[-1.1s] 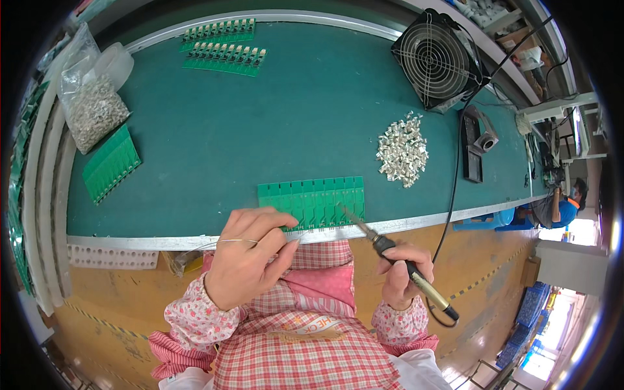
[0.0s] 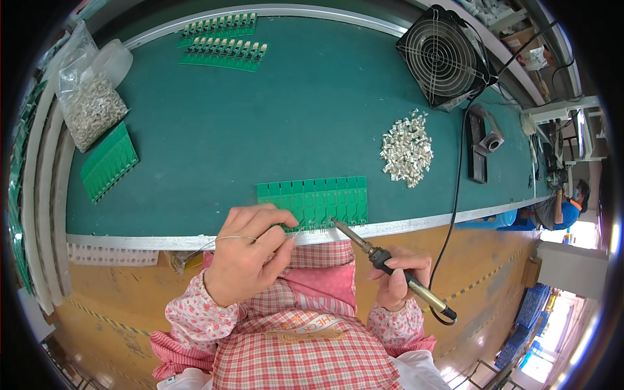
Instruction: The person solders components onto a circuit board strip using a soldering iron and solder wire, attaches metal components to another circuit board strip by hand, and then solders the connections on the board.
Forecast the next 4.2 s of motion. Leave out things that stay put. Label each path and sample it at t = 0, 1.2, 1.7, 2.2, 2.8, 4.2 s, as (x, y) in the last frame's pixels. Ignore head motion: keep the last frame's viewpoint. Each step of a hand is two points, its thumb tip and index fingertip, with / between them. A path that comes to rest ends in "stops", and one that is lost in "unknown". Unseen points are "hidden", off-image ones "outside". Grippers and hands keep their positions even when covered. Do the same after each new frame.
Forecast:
soldering iron: (393, 267) (374, 268) (371, 267) (367, 265) (374, 265) (367, 267)
thin solder wire: (239, 237) (240, 237) (233, 233) (235, 234) (224, 234) (222, 232)
left hand: (286, 241)/(276, 247) (286, 242)/(276, 246) (278, 243)/(268, 248) (279, 240)/(269, 245) (267, 244)/(257, 245) (263, 245)/(254, 248)
right hand: (392, 269)/(394, 260) (370, 269)/(372, 260) (369, 267)/(367, 258) (365, 264)/(364, 256) (375, 265)/(372, 258) (363, 268)/(363, 261)

